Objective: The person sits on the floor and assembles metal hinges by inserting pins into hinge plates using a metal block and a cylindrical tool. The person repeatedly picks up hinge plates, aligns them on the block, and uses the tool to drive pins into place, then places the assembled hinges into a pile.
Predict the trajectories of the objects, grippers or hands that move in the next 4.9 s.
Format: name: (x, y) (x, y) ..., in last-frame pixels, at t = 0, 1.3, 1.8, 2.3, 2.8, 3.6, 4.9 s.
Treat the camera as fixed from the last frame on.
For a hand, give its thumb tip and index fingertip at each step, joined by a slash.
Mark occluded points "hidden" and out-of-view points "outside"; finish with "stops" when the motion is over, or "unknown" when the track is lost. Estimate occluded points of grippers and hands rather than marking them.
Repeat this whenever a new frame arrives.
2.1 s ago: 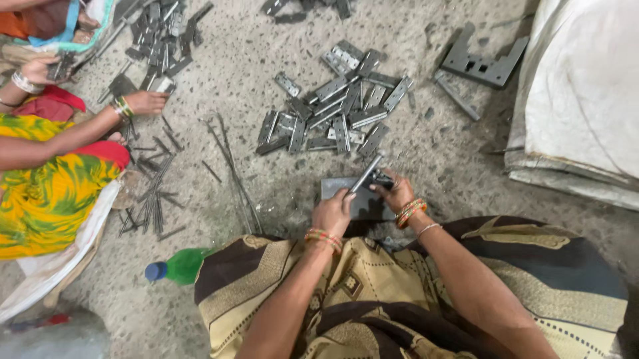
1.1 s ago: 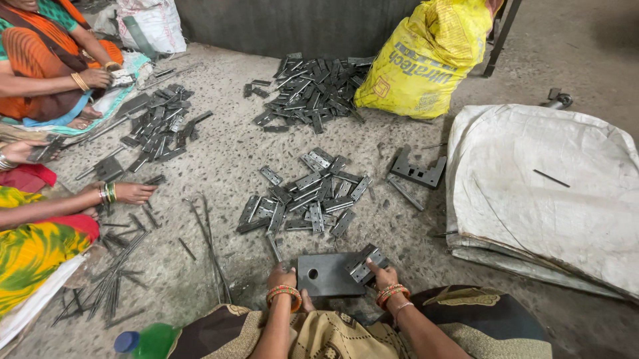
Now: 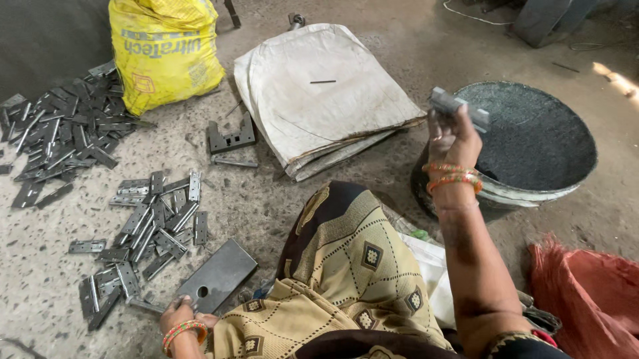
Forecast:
metal hinge: (128, 279) (128, 279) (121, 234) (146, 239) (125, 231) (131, 281) (173, 273)
left hand: (188, 292)/(186, 292) (194, 289)/(190, 291) (187, 247)/(169, 254) (179, 267)/(163, 267) (162, 259)/(146, 259) (197, 267)/(187, 260) (235, 267)/(222, 269)
right hand: (459, 105)/(448, 103) (224, 235)/(223, 235) (221, 231)/(220, 232) (205, 241)/(204, 241) (217, 234)/(214, 236) (240, 243)/(237, 240) (233, 246)/(229, 257)

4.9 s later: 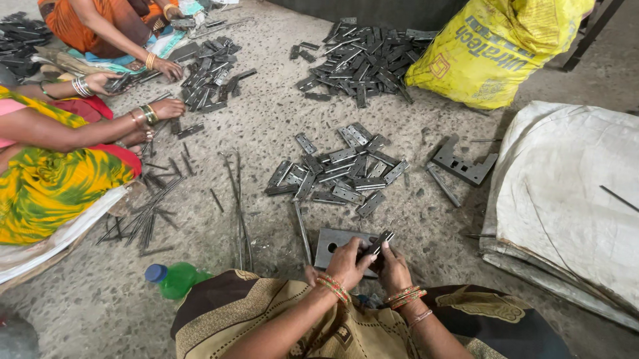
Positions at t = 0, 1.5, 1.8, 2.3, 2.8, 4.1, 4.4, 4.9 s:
long steel bolt-like rod tool: (303, 233) (303, 233) (300, 227) (282, 191) (336, 243) (351, 243) (357, 244) (335, 245)
metal hinge: (377, 245) (376, 244) (365, 253) (361, 251) (363, 250) (376, 255) (378, 254) (384, 247)
left hand: (372, 256)/(363, 247) (317, 229)/(313, 224) (315, 249)/(300, 248) (281, 213)/(281, 223) (314, 257)/(306, 255) (335, 254)/(330, 254) (343, 256)/(334, 252) (322, 258)/(317, 258)
right hand: (385, 240)/(372, 242) (373, 254)/(381, 239) (368, 260)/(375, 251) (364, 257)/(370, 254) (365, 263)/(368, 260) (376, 257)/(390, 251) (379, 256)/(390, 248) (380, 247)/(385, 240)

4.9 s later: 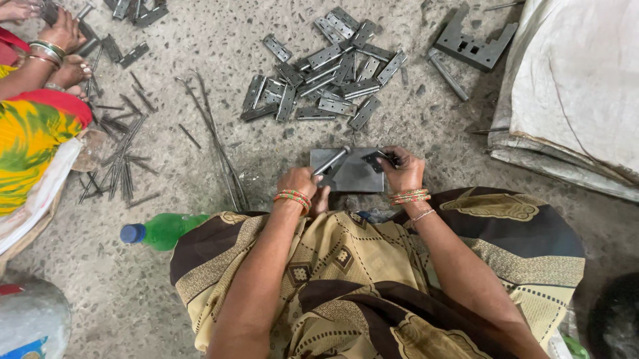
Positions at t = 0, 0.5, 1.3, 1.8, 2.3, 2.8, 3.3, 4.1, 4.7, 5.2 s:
long steel bolt-like rod tool: (329, 164) (338, 136) (364, 148) (371, 161) (359, 153) (286, 149) (306, 152) (307, 160) (308, 167) (308, 167)
metal hinge: (382, 159) (381, 159) (375, 161) (367, 160) (369, 161) (376, 158) (406, 156) (386, 117) (411, 148) (411, 148)
left hand: (318, 178)/(313, 179) (324, 161)/(319, 151) (346, 175)/(343, 153) (350, 184)/(353, 169) (346, 173)/(344, 159) (289, 158)/(284, 155) (302, 168)/(293, 163) (324, 136)/(326, 131) (353, 131)/(351, 126) (356, 128)/(355, 126)
right hand: (379, 158)/(383, 150) (378, 160)/(384, 154) (364, 162)/(367, 152) (368, 162)/(365, 157) (362, 165)/(362, 154) (374, 152)/(374, 151) (403, 145)/(414, 144) (387, 121)/(389, 107) (381, 121)/(374, 95) (389, 117)/(388, 101)

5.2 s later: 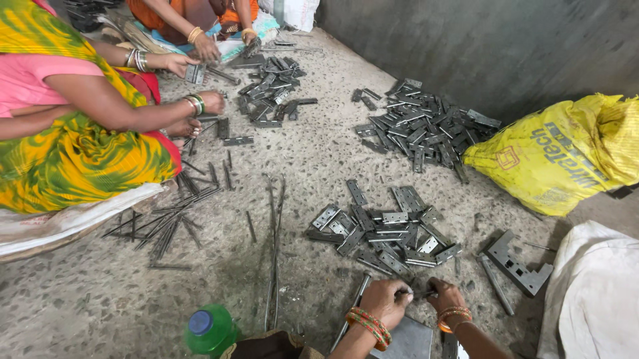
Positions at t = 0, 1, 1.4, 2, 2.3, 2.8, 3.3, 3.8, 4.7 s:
long steel bolt-like rod tool: (352, 307) (352, 307) (352, 307) (352, 307) (352, 307) (352, 307) (352, 307) (352, 307) (358, 293)
metal hinge: (418, 294) (412, 300) (390, 309) (407, 295) (408, 292) (389, 306) (402, 298) (392, 298) hidden
left hand: (411, 297)/(410, 294) (410, 313)/(403, 300) (404, 315)/(396, 318) (410, 309)/(399, 305) (410, 304)/(396, 306) (402, 301)/(384, 313) (395, 300)/(381, 308) (387, 304)/(377, 312) (347, 302)/(341, 296)
right hand: (423, 293)/(425, 278) (440, 300)/(428, 298) (452, 340)/(447, 337) (439, 341)/(434, 336) (435, 341)/(430, 336) (432, 342)/(427, 336) (429, 342)/(424, 338) (426, 344)/(422, 338) (432, 327)/(431, 324)

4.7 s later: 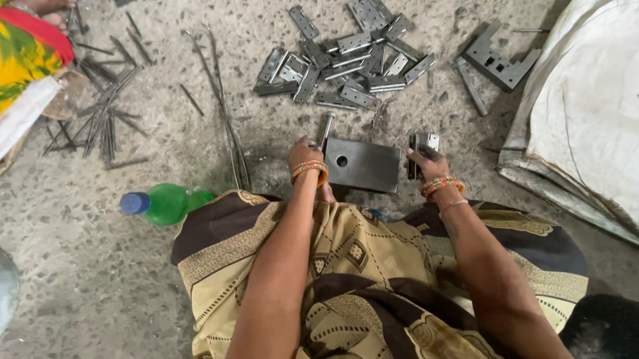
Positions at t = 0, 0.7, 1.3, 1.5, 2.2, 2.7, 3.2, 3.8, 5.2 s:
long steel bolt-like rod tool: (326, 135) (325, 141) (345, 100) (377, 80) (360, 58) (337, 131) (301, 149) (270, 88) (248, 110)
metal hinge: hidden (377, 136) (369, 146) (366, 146) (369, 147) (369, 148) (361, 157) (357, 157) (363, 160)
left hand: (321, 146)/(315, 143) (316, 165)/(309, 158) (337, 127)/(332, 129) (354, 127)/(347, 117) (342, 116)/(336, 97) (329, 149)/(325, 146) (326, 141)/(328, 128) (309, 127)/(309, 126) (300, 137)/(304, 130)
right hand: (408, 146)/(409, 144) (376, 148)/(379, 126) (373, 146)/(374, 136) (374, 148)/(374, 139) (378, 147)/(374, 138) (378, 142)/(375, 135) (368, 164)/(373, 160) (364, 166)/(368, 162) (369, 169)/(373, 166)

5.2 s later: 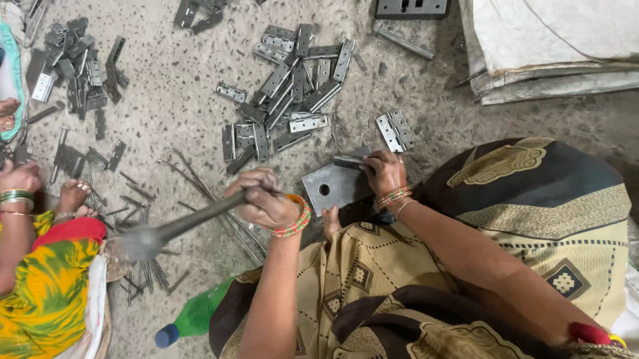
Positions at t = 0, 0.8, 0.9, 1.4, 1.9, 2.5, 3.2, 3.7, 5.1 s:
long steel bolt-like rod tool: (192, 219) (302, 178) (305, 174) (300, 156) (214, 173) (281, 124) (320, 160) (328, 156) (312, 130)
rectangular metal block with a hole: (339, 183) (346, 179) (347, 180) (332, 161) (322, 159) stops
metal hinge: (352, 162) (361, 160) (362, 160) (346, 144) (341, 140) (343, 141) (359, 140) (361, 140) (352, 138)
left hand: (257, 202)/(262, 190) (312, 188)/(307, 199) (314, 187)/(310, 197) (304, 174)/(298, 182) (263, 165)/(271, 164) (295, 158)/(297, 166) (318, 177)/(310, 184) (323, 177)/(319, 181) (315, 164)/(308, 155)
right hand: (363, 166)/(365, 161) (377, 198)/(384, 142) (377, 198)/(382, 142) (357, 182)/(369, 131) (354, 143)/(355, 138) (356, 146)/(358, 137) (360, 146)/(378, 134) (362, 149)/(376, 133) (348, 139)/(349, 127)

